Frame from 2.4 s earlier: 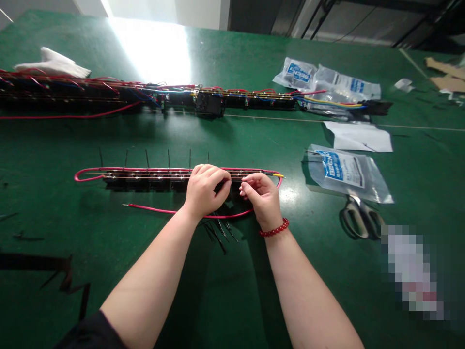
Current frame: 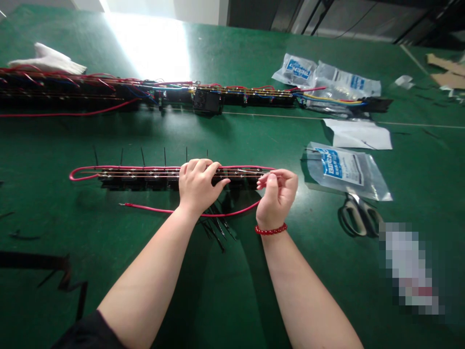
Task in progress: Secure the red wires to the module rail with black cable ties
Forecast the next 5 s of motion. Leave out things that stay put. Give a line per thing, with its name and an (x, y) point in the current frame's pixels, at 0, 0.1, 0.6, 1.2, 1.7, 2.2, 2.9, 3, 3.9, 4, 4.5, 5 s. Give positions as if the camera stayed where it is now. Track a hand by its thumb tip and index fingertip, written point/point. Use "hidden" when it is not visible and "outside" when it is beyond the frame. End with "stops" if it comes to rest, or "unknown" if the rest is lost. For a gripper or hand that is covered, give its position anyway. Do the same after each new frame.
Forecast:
black cable tie: (254, 181) (264, 177) (282, 172) (286, 180) hidden hidden (232, 208) (232, 208) (232, 208) (232, 208) (232, 208) hidden
right hand: (271, 174)/(271, 174) (280, 173)/(279, 173) (299, 165)/(299, 166) (292, 171)/(295, 166) (230, 202)/(223, 205) (234, 191)/(229, 191) (274, 173)/(269, 170) (274, 175)/(268, 170) (271, 175)/(268, 175) (272, 175)/(269, 176) (277, 174)/(274, 177) (240, 184)/(247, 172)

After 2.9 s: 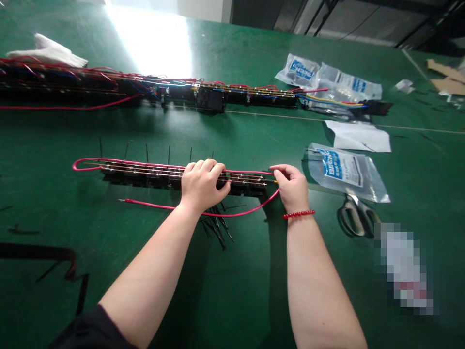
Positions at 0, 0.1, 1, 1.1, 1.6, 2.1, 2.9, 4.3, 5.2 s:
right hand: (275, 172)/(270, 169) (275, 174)/(269, 169) (272, 175)/(269, 175) (273, 174)/(270, 175) (279, 174)/(276, 177) (242, 183)/(249, 171) (239, 185)/(242, 173) (249, 182)/(259, 169) (281, 175)/(275, 174)

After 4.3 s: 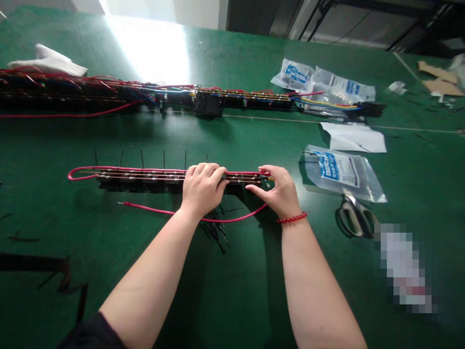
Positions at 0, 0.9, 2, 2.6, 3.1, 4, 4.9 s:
right hand: (248, 185)/(257, 172) (279, 177)/(273, 176) (273, 187)/(268, 175) (268, 183)/(267, 176) (263, 191)/(257, 171) (261, 182)/(256, 173) (262, 183)/(265, 163)

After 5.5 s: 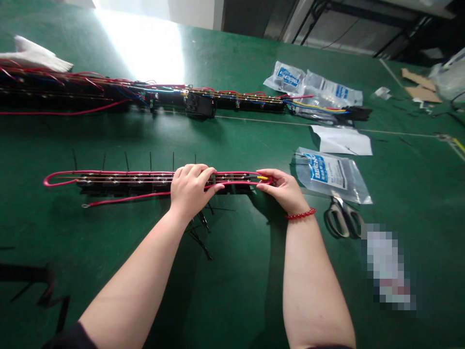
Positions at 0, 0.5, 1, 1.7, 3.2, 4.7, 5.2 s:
black cable tie: (223, 207) (223, 207) (223, 207) (223, 207) (212, 203) (229, 195) (221, 191)
right hand: (256, 186)/(257, 171) (258, 186)/(258, 169) (259, 185)/(260, 172) (268, 173)/(266, 165) (212, 202)/(215, 201) (233, 188)/(242, 186) (221, 190)/(226, 189)

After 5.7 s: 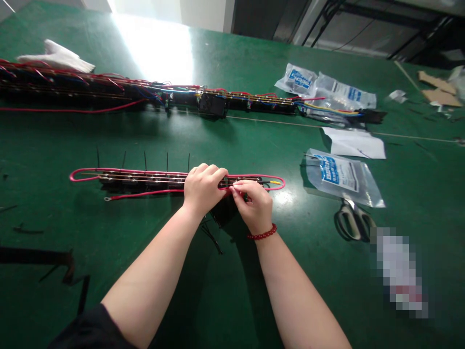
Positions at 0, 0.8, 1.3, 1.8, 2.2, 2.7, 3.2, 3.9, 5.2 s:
black cable tie: (230, 186) (231, 183) (233, 182) stops
left hand: (228, 183)/(225, 177) (229, 185)/(227, 175) (230, 185)/(234, 168) (230, 184)/(234, 168) (231, 183)/(235, 174) stops
right hand: (233, 189)/(231, 190) (235, 186)/(234, 187) (236, 184)/(234, 183) (238, 182)/(235, 180) (239, 182)/(242, 184) (239, 182)/(243, 185) (240, 182)/(239, 184) (239, 182)/(239, 178) (240, 182)/(234, 180)

